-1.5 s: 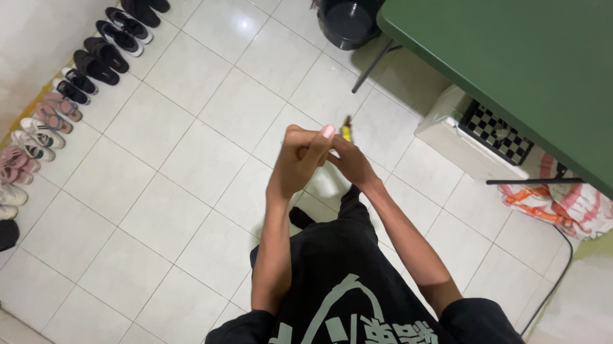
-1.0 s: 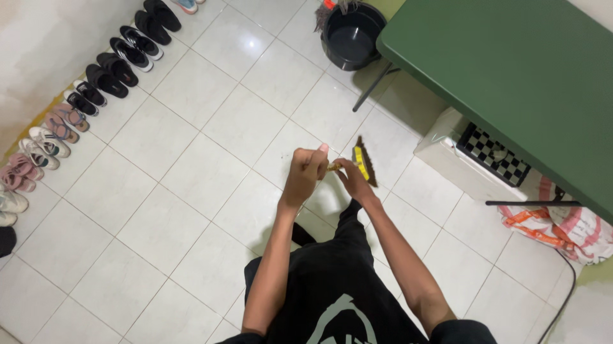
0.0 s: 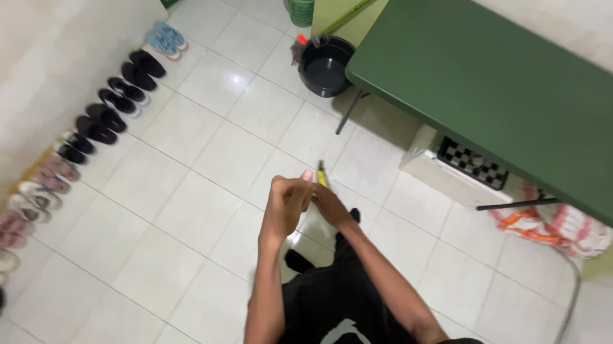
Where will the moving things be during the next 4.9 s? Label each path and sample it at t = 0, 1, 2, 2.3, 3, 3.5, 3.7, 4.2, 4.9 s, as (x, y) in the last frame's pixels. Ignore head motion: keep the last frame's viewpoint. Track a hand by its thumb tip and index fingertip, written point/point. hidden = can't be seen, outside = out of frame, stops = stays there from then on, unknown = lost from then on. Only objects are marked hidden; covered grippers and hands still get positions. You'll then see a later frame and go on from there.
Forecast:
yellow broom with brown bristles: (320, 185) (322, 198) (319, 194) (328, 181) (333, 185) (337, 187) (334, 181) (313, 191) (291, 202)
left hand: (308, 173)/(292, 207) (299, 182)/(291, 210) (334, 154)/(309, 189) (329, 144)/(306, 179) (336, 144)/(316, 176) (346, 151)/(327, 185) (345, 155)/(326, 190) (330, 169)/(303, 210) (280, 175)/(258, 200)
right hand: (308, 196)/(303, 194) (327, 203)/(324, 194) (310, 187)/(310, 186) (322, 186)/(320, 180) (326, 192)/(333, 188) (326, 180)/(328, 190) (318, 178)/(322, 188) (298, 191)/(304, 196) (290, 207)/(291, 200)

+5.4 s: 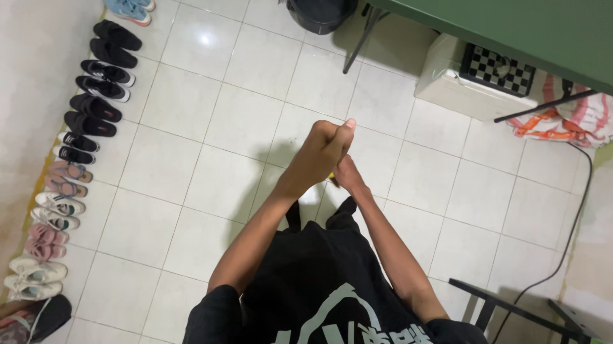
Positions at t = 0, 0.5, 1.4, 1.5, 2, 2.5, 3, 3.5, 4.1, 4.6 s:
yellow broom with brown bristles: (334, 167) (357, 188) (390, 217) (390, 219) (403, 218) (410, 216) (419, 214) (374, 223) (384, 224) (389, 228)
left hand: (352, 123)/(324, 153) (381, 153)/(342, 179) (388, 206)/(367, 224) (389, 208)/(369, 227) (412, 210)/(386, 229) (475, 226)/(441, 245) (465, 208)/(427, 224) (420, 190)/(389, 217) (377, 197)/(358, 224) (395, 198)/(377, 221)
right hand: (331, 161)/(329, 163) (332, 174)/(331, 176) (383, 217)/(382, 208) (385, 220)/(383, 210) (386, 216)/(388, 207) (408, 225)/(405, 224) (396, 215)/(393, 208) (358, 207)/(357, 212) (378, 227)/(378, 219) (379, 232)/(379, 222)

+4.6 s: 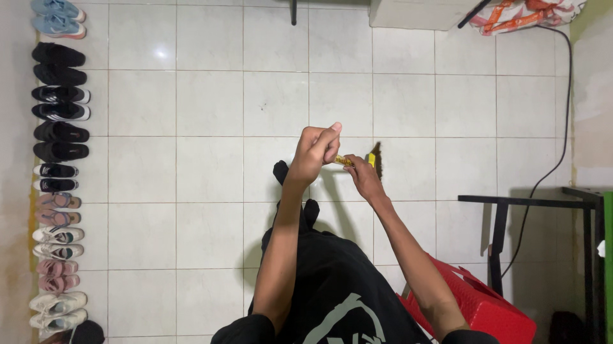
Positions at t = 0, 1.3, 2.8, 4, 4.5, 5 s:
yellow broom with brown bristles: (348, 161) (315, 138) (296, 153) (283, 213) (255, 219) (262, 211)
left hand: (337, 124)/(322, 155) (345, 115)/(316, 158) (315, 136)/(290, 170) (280, 196)/(259, 223) (213, 213)/(207, 244) (238, 191)/(235, 218)
right hand: (346, 168)/(346, 157) (309, 140)/(307, 133) (294, 150)/(298, 150) (289, 190)/(288, 196) (268, 206)/(272, 197) (269, 205)/(273, 197)

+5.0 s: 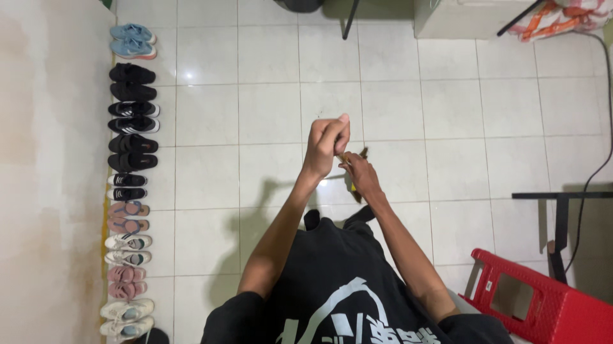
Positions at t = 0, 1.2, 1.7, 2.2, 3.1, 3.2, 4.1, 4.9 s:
yellow broom with brown bristles: (344, 159) outside outside outside (297, 30) (296, 33) (289, 49) hidden
left hand: (342, 118)/(336, 147) outside outside outside outside outside outside/(266, 0) outside
right hand: (340, 165)/(343, 157) (386, 21)/(385, 13) outside outside (294, 43)/(293, 47) (285, 43)/(280, 44) (292, 71)/(293, 63) (290, 48)/(290, 46)

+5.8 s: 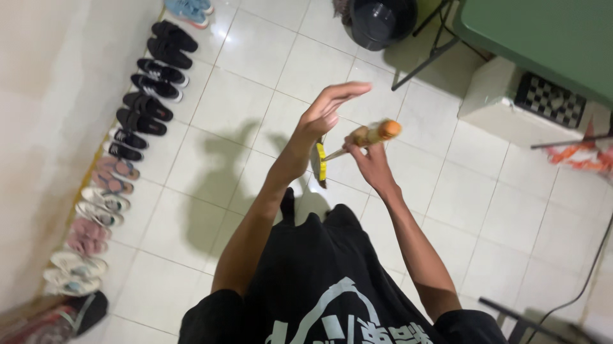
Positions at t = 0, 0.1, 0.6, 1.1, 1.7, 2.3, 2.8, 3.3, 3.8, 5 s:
yellow broom with brown bristles: (356, 141) (371, 138) (390, 119) (366, 140) (312, 186) (289, 188) (293, 178) (301, 167) (303, 160) (296, 178)
left hand: (332, 123)/(359, 96) (341, 145)/(353, 106) (391, 124)/(387, 116) (366, 141)/(358, 139) (321, 181)/(314, 181) (297, 180)/(290, 178) (304, 168)/(298, 165) (314, 156)/(307, 151) (311, 152)/(304, 147) (304, 171)/(299, 164)
right hand: (347, 145)/(349, 144) (361, 135)/(365, 136) (420, 96)/(429, 92) (427, 83)/(440, 97) (336, 133)/(359, 148) (291, 148)/(321, 161) (287, 137)/(317, 151) (282, 150)/(304, 164) (300, 104)/(336, 122) (282, 149)/(310, 163)

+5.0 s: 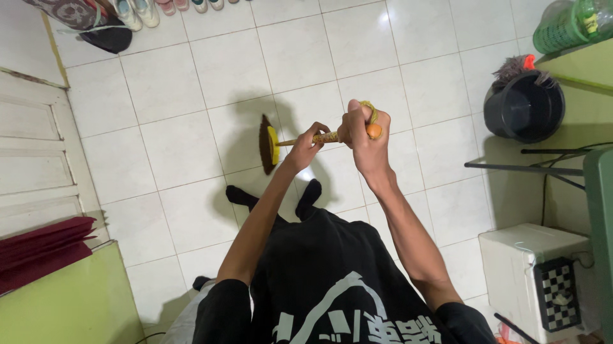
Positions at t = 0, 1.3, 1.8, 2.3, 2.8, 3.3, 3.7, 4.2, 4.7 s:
yellow broom with brown bristles: (322, 139) (373, 140) (323, 137) (327, 142) (350, 141) (373, 147) (383, 141) (405, 125) (433, 113)
left hand: (323, 142)/(326, 133) (375, 145)/(377, 135) (324, 141)/(323, 133) (330, 143)/(331, 139) (359, 143)/(360, 137) (374, 150)/(377, 137) (377, 152)/(370, 143) (395, 136)/(389, 128) (417, 125)/(411, 117)
right hand: (353, 102)/(361, 135) (443, 103)/(443, 148) (372, 98)/(384, 131) (368, 105)/(380, 137) (367, 118)/(377, 143) (398, 129)/(408, 152) (460, 104)/(472, 137) (469, 77)/(487, 105) (483, 72)/(504, 96)

